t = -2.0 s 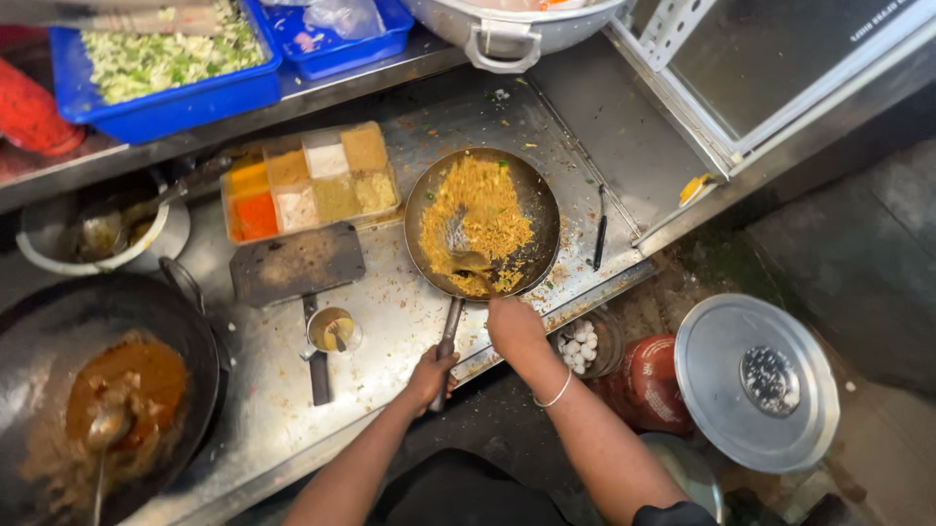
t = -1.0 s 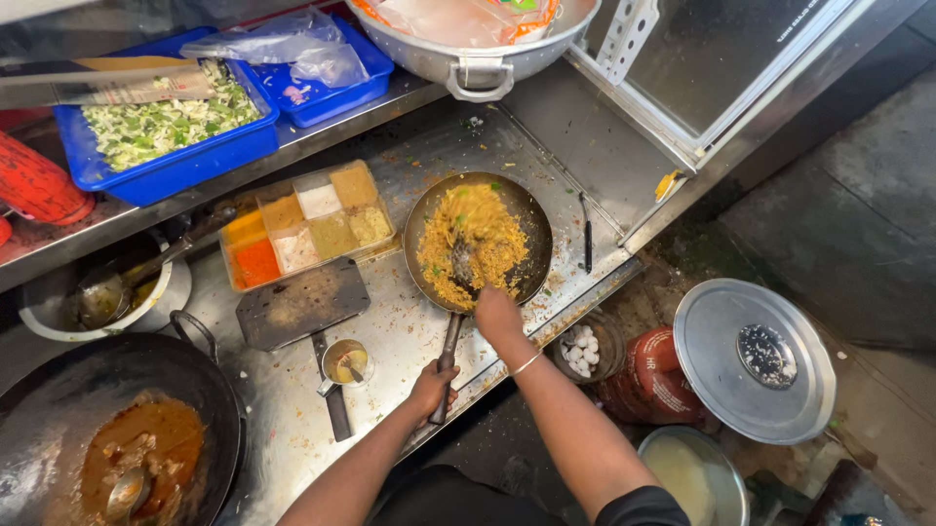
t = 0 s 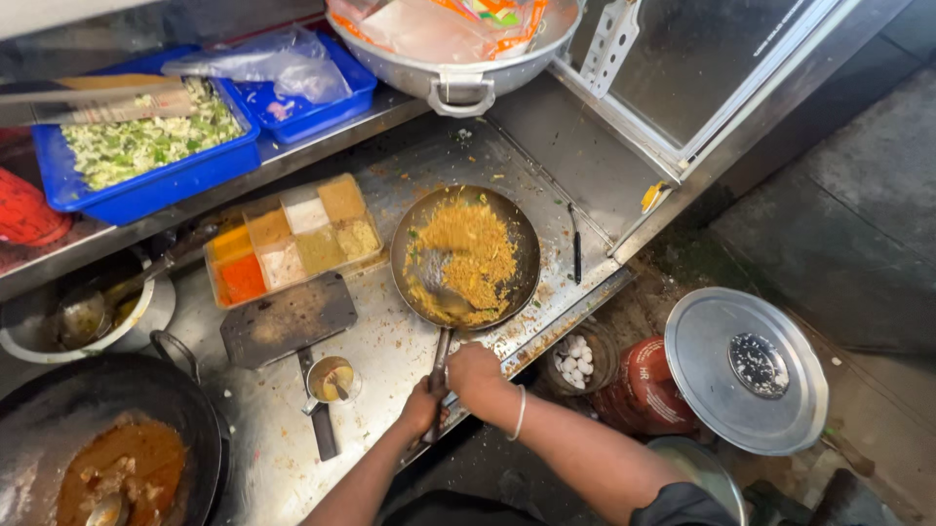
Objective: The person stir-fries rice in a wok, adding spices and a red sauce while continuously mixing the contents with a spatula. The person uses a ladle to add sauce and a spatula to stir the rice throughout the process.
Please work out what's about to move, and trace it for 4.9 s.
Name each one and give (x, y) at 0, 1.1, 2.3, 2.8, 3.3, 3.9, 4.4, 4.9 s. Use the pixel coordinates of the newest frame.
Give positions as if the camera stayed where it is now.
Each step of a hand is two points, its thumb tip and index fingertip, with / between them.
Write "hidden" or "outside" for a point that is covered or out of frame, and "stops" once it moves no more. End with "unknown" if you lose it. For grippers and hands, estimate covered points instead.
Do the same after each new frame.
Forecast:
long metal spatula: (458, 321) (483, 278) (583, 284) (512, 265) (472, 275) (469, 316) (471, 288) (447, 279)
left hand: (446, 384)/(444, 383) (453, 385)/(448, 385) (444, 371)/(448, 367) (446, 373)/(451, 375) (449, 380)/(452, 383) (426, 375)/(427, 379) (419, 363)/(422, 377) (420, 363)/(421, 376)
right hand: (461, 346)/(465, 345) (501, 326)/(497, 313) (591, 346)/(593, 331) (528, 275)/(533, 281) (507, 315)/(498, 297) (486, 341)/(483, 327) (484, 321)/(486, 310) (464, 324)/(463, 308)

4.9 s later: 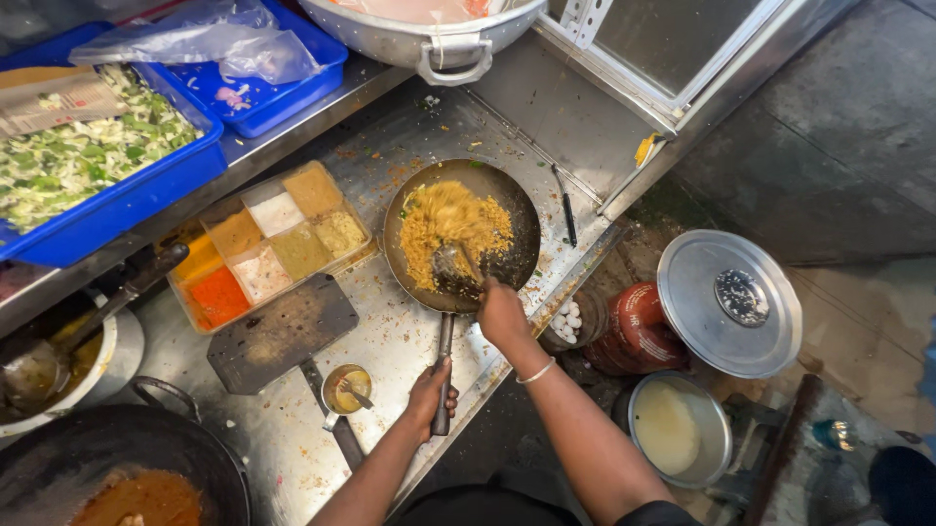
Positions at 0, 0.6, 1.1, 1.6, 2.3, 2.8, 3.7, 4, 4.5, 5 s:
long metal spatula: (471, 269) (487, 290) (504, 283) (461, 276) (521, 273) (488, 274) (492, 286) (491, 262) (501, 283) (468, 287)
right hand: (498, 314)/(492, 297) (506, 327)/(501, 311) (519, 311)/(510, 279) (488, 311)/(482, 301) (541, 305)/(538, 307) (529, 304)/(530, 306) (507, 322)/(508, 309) (517, 306)/(513, 285) (515, 314)/(512, 298) (497, 320)/(490, 308)

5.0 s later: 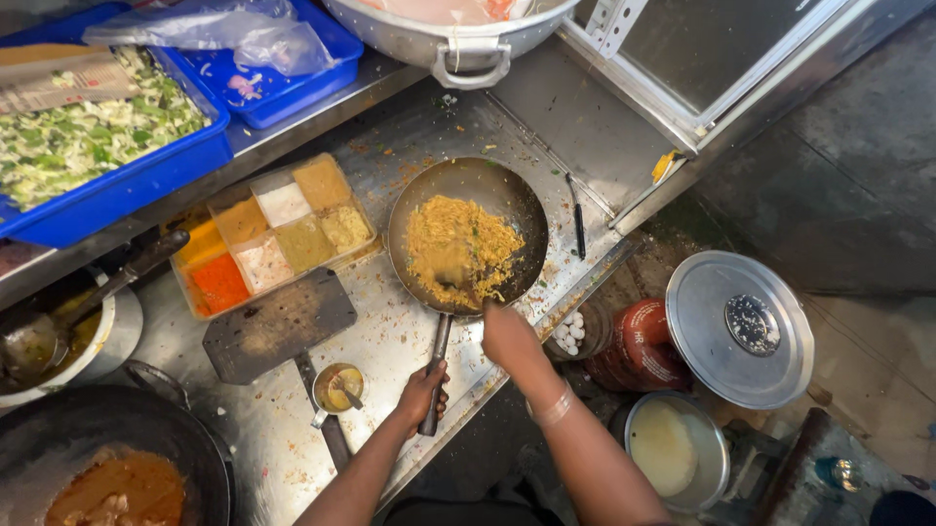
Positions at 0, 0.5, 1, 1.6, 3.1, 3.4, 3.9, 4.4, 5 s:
long metal spatula: (471, 292) (490, 265) (487, 287) (476, 264) (544, 291) (505, 255) (506, 276) (494, 301) (478, 301)
left hand: (445, 362)/(445, 382) (445, 363)/(447, 381) (445, 361)/(445, 381) (446, 364)/(446, 382) (452, 379)/(455, 369) (447, 378)/(452, 365) (448, 371)/(452, 366) (450, 371)/(454, 370) (466, 361)/(474, 363)
right hand: (498, 328)/(492, 315) (514, 313)/(512, 301) (497, 321)/(499, 315) (498, 311)/(495, 295) (602, 328)/(596, 321) (540, 291)/(525, 274) (525, 314)/(523, 293) (520, 330)/(524, 324) (540, 359)/(541, 356)

